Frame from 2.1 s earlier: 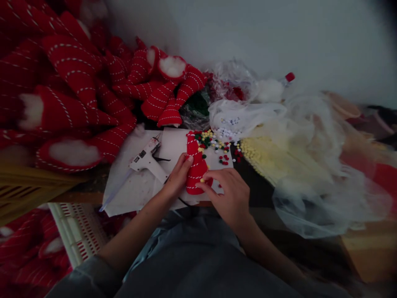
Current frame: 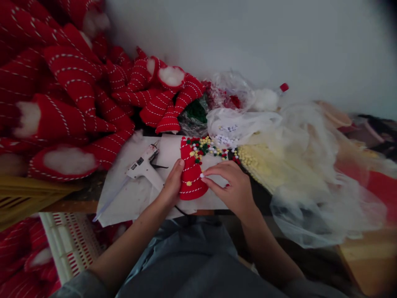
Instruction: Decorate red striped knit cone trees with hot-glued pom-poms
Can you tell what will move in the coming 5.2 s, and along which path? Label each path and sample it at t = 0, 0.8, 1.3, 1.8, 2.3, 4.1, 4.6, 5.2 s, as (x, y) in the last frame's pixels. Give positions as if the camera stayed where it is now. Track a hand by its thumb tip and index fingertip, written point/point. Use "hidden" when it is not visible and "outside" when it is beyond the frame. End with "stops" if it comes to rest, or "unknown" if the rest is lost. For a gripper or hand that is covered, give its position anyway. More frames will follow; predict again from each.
red striped knit cone tree: (73, 161) (73, 161) (73, 161) (73, 161) (73, 161) (73, 161) (73, 161) (61, 134)
white pom-pom: (202, 175) (195, 178) (199, 180) (198, 181) (197, 182) hidden hidden hidden
right hand: (204, 175)/(203, 176) (197, 176)/(194, 178) (212, 179)/(204, 158) (198, 180)/(192, 157) (221, 184)/(223, 147) (238, 171)/(231, 169) (231, 173)/(223, 172) (237, 174)/(226, 177)

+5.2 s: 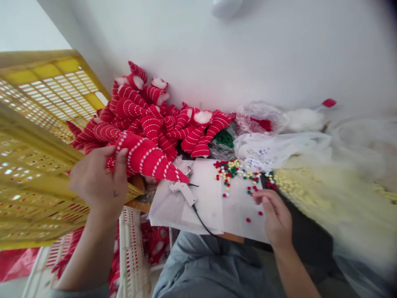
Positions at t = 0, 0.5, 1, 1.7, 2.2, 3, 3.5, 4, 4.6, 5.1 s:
red striped knit cone tree: (146, 159) (214, 187) (218, 195) (221, 187) (189, 180) (152, 194) (143, 182) (199, 182) (201, 186) (201, 186)
white hot glue gun: (182, 188) (182, 188) (182, 188) (182, 188) (189, 186) (200, 183) (215, 182) (250, 222) (231, 229) (230, 231)
left hand: (127, 155)/(121, 152) (202, 200)/(201, 201) (217, 180)/(221, 179) (213, 175)/(228, 179) (179, 166)/(194, 163) (137, 178)/(155, 166) (132, 172)/(147, 163) (189, 173)/(200, 173) (193, 176)/(203, 178) (194, 175)/(203, 178)
right hand: (262, 197)/(252, 199) (221, 187)/(222, 174) (224, 190)/(233, 169) (228, 193)/(227, 176) (199, 209)/(200, 192) (209, 197)/(209, 185) (215, 194)/(215, 184) (236, 231)/(231, 229) (228, 237)/(227, 241) (229, 236)/(227, 242)

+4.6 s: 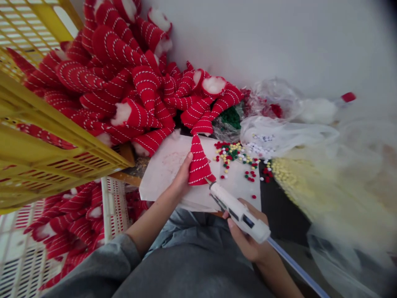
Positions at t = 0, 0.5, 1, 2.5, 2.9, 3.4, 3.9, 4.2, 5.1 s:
white hot glue gun: (239, 214) (238, 215) (239, 209) (225, 211) (224, 211) (243, 196) (243, 193) (247, 196) (240, 192)
right hand: (228, 218)/(226, 222) (229, 218)/(227, 222) (231, 215)/(228, 216) (222, 217)/(220, 217) (223, 217)/(221, 217) (235, 205)/(228, 205) (232, 203)/(226, 200) (234, 204)/(228, 204) (231, 201)/(227, 203)

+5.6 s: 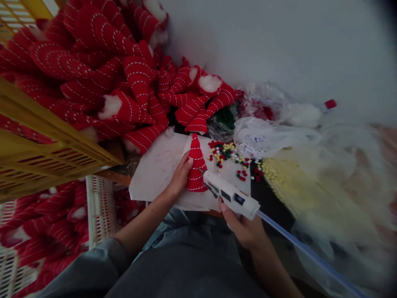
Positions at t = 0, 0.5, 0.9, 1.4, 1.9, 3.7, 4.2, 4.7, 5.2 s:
red striped knit cone tree: (197, 167) (196, 166) (198, 169) (198, 169) (198, 169) (154, 203) (209, 171) (215, 171) (216, 172)
white hot glue gun: (231, 195) (231, 198) (237, 185) (233, 184) (235, 184) (171, 154) (169, 158) stops
white pom-pom: hidden hidden hidden hidden hidden hidden (251, 175) (231, 180) (224, 180)
left hand: (191, 158)/(196, 151) (190, 156)/(194, 150) (192, 158)/(197, 153) (192, 158)/(197, 153) (192, 158)/(196, 152) (146, 160)/(162, 150) (205, 158)/(214, 161) (215, 157)/(218, 156) (215, 160)/(219, 156)
right hand: (222, 203)/(219, 205) (223, 204)/(221, 209) (224, 192)/(220, 191) (222, 192)/(220, 197) (225, 192)/(219, 193) (170, 161)/(174, 155) (254, 177)/(250, 174) (232, 181)/(226, 177) (225, 179)/(221, 176)

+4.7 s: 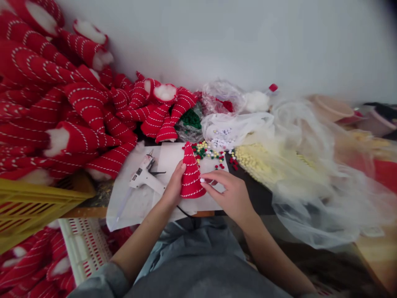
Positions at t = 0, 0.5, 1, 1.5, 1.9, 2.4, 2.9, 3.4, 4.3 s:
white pom-pom: (202, 180) (198, 182) (197, 183) (197, 182) (193, 182) (193, 183) (197, 185) (198, 187) (194, 186)
green pom-pom: hidden hidden hidden hidden hidden (218, 155) (198, 156) (192, 159) (193, 159)
right hand: (204, 181)/(198, 179) (198, 181)/(195, 178) (201, 179)/(199, 182) (209, 170)/(205, 171) (222, 161)/(218, 156) (220, 158)/(217, 156) (200, 157)/(198, 155) (195, 159)/(190, 158) (197, 173)/(202, 175)

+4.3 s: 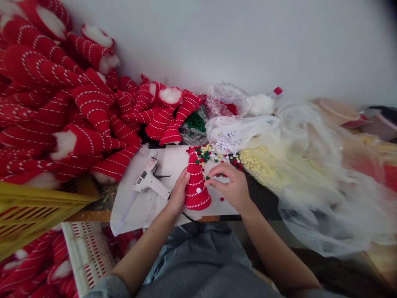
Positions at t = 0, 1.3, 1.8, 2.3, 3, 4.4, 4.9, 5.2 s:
green pom-pom: (207, 178) (200, 179) (203, 181) hidden hidden hidden (199, 176) (199, 177)
red pom-pom: (222, 199) (220, 199) (230, 189) (203, 182) (199, 188) hidden hidden hidden
red pom-pom: hidden hidden hidden hidden hidden (201, 200) (209, 195) hidden
left hand: (188, 171)/(195, 166) (190, 170)/(194, 167) (191, 171)/(195, 167) (195, 173)/(198, 166) (196, 174)/(198, 166) unknown
right hand: (203, 178)/(208, 179) (220, 200)/(218, 201) (231, 189)/(227, 190) (205, 180)/(203, 182) (201, 185)/(197, 187) (203, 195)/(201, 199) (213, 190)/(210, 190) (221, 162)/(218, 154)

